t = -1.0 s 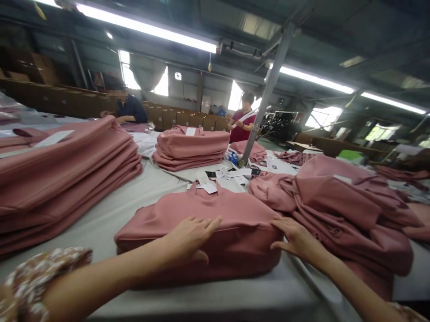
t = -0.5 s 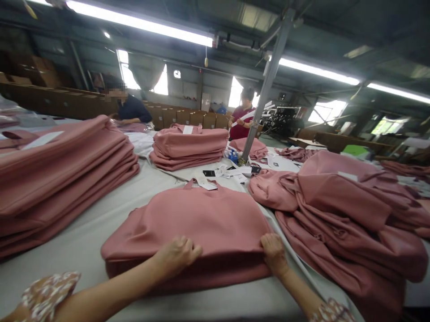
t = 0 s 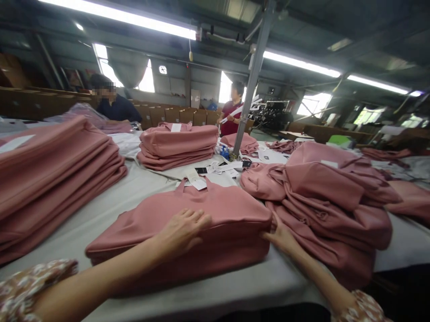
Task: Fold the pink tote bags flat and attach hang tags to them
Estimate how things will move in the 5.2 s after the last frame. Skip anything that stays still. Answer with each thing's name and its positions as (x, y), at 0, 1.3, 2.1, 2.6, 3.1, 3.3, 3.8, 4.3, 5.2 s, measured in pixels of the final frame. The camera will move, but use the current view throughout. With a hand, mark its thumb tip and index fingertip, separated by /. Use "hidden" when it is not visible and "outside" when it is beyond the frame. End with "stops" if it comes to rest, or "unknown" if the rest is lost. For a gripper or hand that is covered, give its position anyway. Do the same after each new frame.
pink tote bag: (188, 233) (180, 229) (198, 228) (208, 224) (210, 232) (189, 225) (183, 226) (183, 226) (184, 229)
left hand: (201, 238)/(210, 224) (235, 248)/(240, 233) (161, 235)/(170, 235) unknown
right hand: (261, 234)/(263, 214) (253, 233)/(241, 223) (231, 238)/(228, 219) (231, 245)/(211, 241) (231, 265)/(213, 253) (229, 268)/(211, 252) (235, 224)/(244, 204) (254, 211)/(259, 221) (256, 227)/(259, 242)

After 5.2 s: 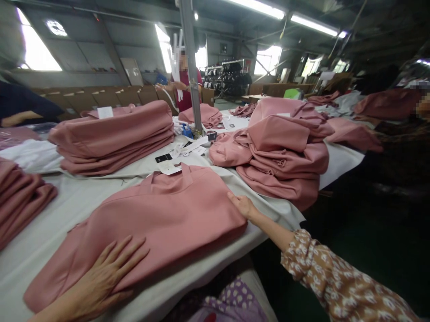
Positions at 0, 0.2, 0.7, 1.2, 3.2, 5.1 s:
pink tote bag: (151, 228) (148, 228) (146, 228) (162, 205) (182, 221) (145, 227)
bunch of black and white hang tags: (169, 168) (169, 168) (169, 168) (169, 168) (169, 168) (155, 175)
left hand: (129, 289)/(144, 254) (134, 285)/(148, 249) (213, 259)/(222, 229) (206, 250)/(216, 235) (101, 253)/(71, 242) unknown
right hand: (228, 195)/(234, 206) (228, 198)/(230, 202) (230, 203)/(229, 190) (210, 225)/(206, 203) (225, 199)/(226, 186) (153, 160)/(160, 170)

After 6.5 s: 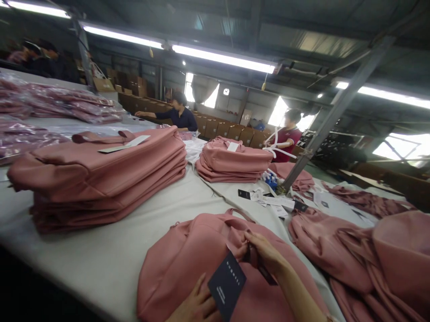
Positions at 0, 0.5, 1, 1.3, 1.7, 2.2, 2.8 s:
pink tote bag: (225, 273) (229, 276) (232, 284) (231, 280) (229, 287) (223, 284) (234, 299)
bunch of black and white hang tags: (227, 282) (237, 299) (226, 248) (222, 261) (220, 269) (232, 267) (232, 267)
left hand: (221, 318)/(225, 310) outside/(226, 312) outside/(224, 313) outside/(224, 312) outside/(217, 308) (208, 312)/(221, 281) (178, 265)/(170, 237)
right hand: (248, 229)/(241, 243) (237, 252)/(233, 246) (255, 260)/(257, 243) (242, 255)/(241, 250) (215, 299)/(221, 264) outside/(291, 308) outside/(311, 311)

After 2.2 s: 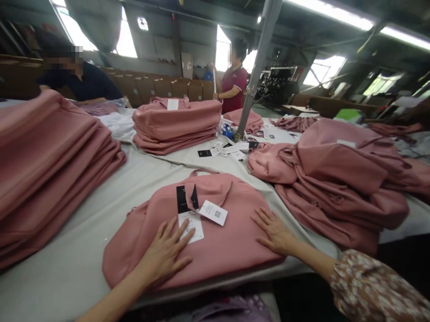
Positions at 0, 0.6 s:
pink tote bag: (198, 231) (210, 235)
left hand: (190, 255)/(196, 230) (147, 243)/(127, 226)
right hand: (257, 237)/(251, 217) (261, 231)/(264, 211)

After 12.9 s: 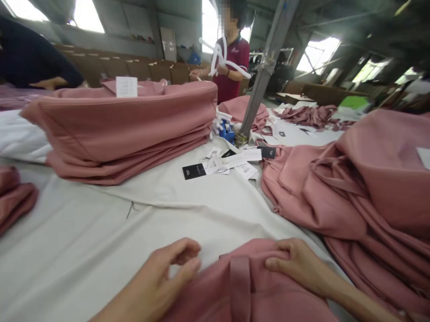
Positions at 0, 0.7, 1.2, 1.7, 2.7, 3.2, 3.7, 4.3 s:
pink tote bag: (252, 291) (282, 283) (302, 274) (264, 278) (261, 275) (284, 284) (260, 280) (241, 278)
right hand: (270, 258)/(273, 263) (326, 300)/(307, 286) outside/(298, 255) (278, 258)/(289, 270) outside/(299, 303) outside (299, 233)/(278, 211) (250, 242)/(258, 243)

